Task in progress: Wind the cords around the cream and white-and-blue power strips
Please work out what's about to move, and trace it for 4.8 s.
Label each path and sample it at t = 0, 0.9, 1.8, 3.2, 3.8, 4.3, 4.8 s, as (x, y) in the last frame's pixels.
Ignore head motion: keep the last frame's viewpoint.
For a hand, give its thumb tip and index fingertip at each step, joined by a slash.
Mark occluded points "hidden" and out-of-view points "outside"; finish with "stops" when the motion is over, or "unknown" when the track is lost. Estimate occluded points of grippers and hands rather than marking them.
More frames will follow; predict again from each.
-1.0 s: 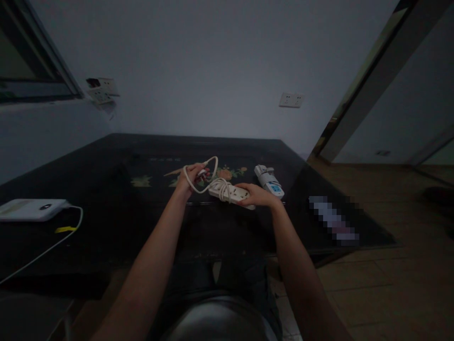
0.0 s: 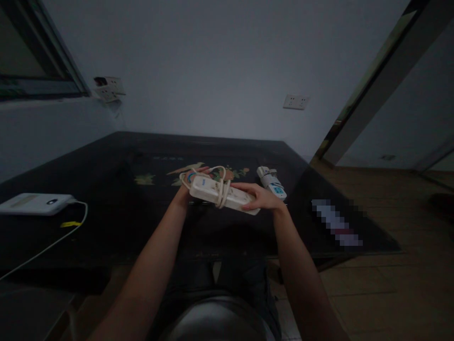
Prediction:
cream power strip with cord: (223, 194) (237, 183) (227, 195) (253, 166) (258, 166) (242, 171) (227, 175)
left hand: (209, 170)/(210, 169) (215, 173)/(215, 174) (209, 175)/(207, 174) (217, 177)/(216, 178) (217, 178)/(217, 179) (219, 182)/(217, 183) (224, 188)/(223, 186)
right hand: (241, 209)/(228, 186) (244, 195)/(244, 179) (243, 209)/(231, 187) (252, 175)/(260, 164) (254, 175)/(264, 165) (244, 176)/(242, 174) (229, 183)/(225, 178)

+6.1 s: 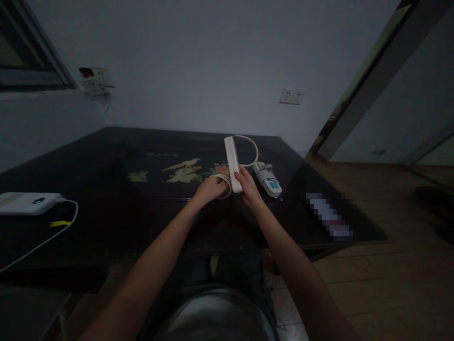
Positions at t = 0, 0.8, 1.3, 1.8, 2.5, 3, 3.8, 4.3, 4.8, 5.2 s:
cream power strip with cord: (233, 165) (227, 165) (219, 168) (224, 171) (222, 172) (221, 171) (237, 166) (231, 168) (237, 168) (237, 168)
left hand: (227, 186)/(228, 185) (226, 183)/(225, 184) (226, 187)/(229, 182) (216, 198)/(211, 203) (190, 183)/(188, 195) (206, 186)/(203, 183) (201, 184)/(202, 184) (210, 196)/(216, 192) (212, 200)/(206, 195) (210, 201)/(205, 196)
right hand: (234, 172)/(233, 167) (230, 180)/(229, 162) (221, 186)/(226, 166) (224, 181)/(229, 170) (223, 185)/(229, 169) (225, 186)/(228, 169) (238, 176)/(244, 162) (233, 181)/(238, 165) (236, 179)/(243, 165) (237, 179)/(245, 165)

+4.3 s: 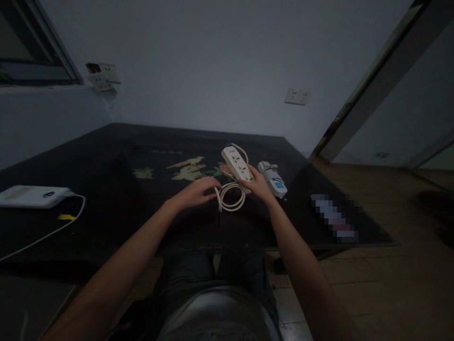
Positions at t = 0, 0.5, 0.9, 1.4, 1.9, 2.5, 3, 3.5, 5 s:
cream power strip with cord: (238, 167) (244, 168) (244, 167) (246, 166) (238, 172) (235, 172) (236, 173) (242, 173) (237, 190)
left hand: (217, 194)/(223, 190) (219, 198)/(213, 193) (218, 199)/(212, 194) (216, 194)/(208, 195) (217, 189)/(207, 191) (220, 193)/(219, 190) (216, 183)/(217, 184) (216, 182)/(218, 181) unknown
right hand: (239, 180)/(244, 165) (242, 178)/(249, 164) (243, 178)/(251, 164) (247, 175)/(252, 162) (243, 179)/(243, 166) (239, 176)/(238, 170) (239, 177)/(239, 170) (247, 173)/(245, 171) (243, 186)/(238, 184)

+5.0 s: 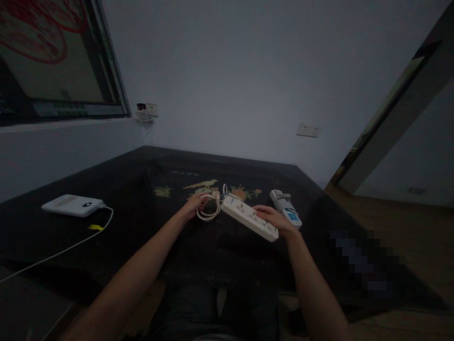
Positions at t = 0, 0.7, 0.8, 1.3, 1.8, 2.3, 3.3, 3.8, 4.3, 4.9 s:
cream power strip with cord: (249, 218) (235, 231) (234, 231) (231, 229) (231, 229) (234, 231) stops
right hand: (255, 214)/(250, 212) (240, 227)/(235, 223) (239, 226)/(235, 223) (232, 201)/(232, 201) (232, 196)/(233, 198) (256, 184)/(258, 187) (282, 181)/(284, 185) (313, 185)/(312, 194) (321, 188)/(322, 196) (296, 183)/(298, 185)

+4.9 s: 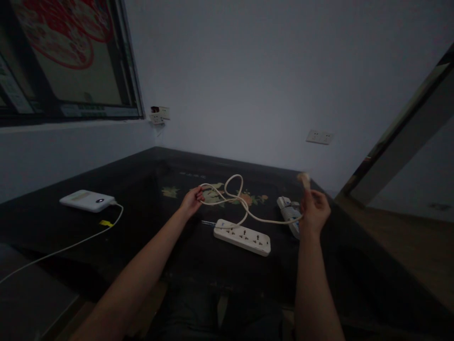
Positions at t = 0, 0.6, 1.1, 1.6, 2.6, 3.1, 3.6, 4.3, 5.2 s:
left hand: (200, 184)/(204, 184) (215, 188)/(216, 189) (220, 191)/(223, 194) (226, 202)/(224, 204) (230, 203)/(233, 195) (229, 203)/(234, 197) (232, 206)/(237, 202) (232, 214)/(239, 209) (235, 212)/(237, 192)
right hand: (306, 191)/(308, 194) (258, 196)/(260, 199) (271, 195)/(274, 199) (255, 202)/(254, 202) (238, 207)/(237, 208) (236, 209)/(234, 208) (244, 202)/(241, 203) (234, 201)/(242, 210) (235, 201)/(237, 208)

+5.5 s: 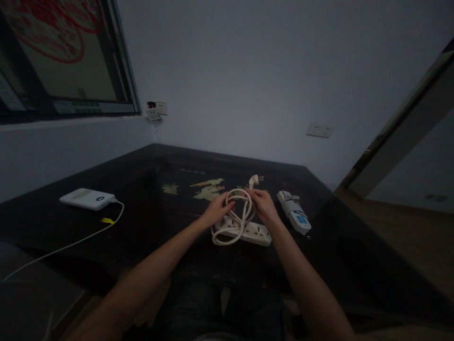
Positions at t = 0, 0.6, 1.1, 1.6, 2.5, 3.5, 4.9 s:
cream power strip with cord: (243, 230) (251, 233) (252, 234) (252, 234) (256, 234) (251, 208) (240, 199)
left hand: (236, 203)/(236, 200) (234, 201)/(232, 200) (241, 217)/(243, 213) (245, 224)/(249, 221) (252, 246)/(256, 233) (241, 227)/(243, 198) (238, 218)/(233, 192)
right hand: (247, 191)/(248, 197) (289, 187)/(289, 194) (295, 205)/(292, 207) (275, 240)/(280, 233) (270, 235)/(271, 234) (281, 217)/(281, 215) (244, 216)/(241, 208)

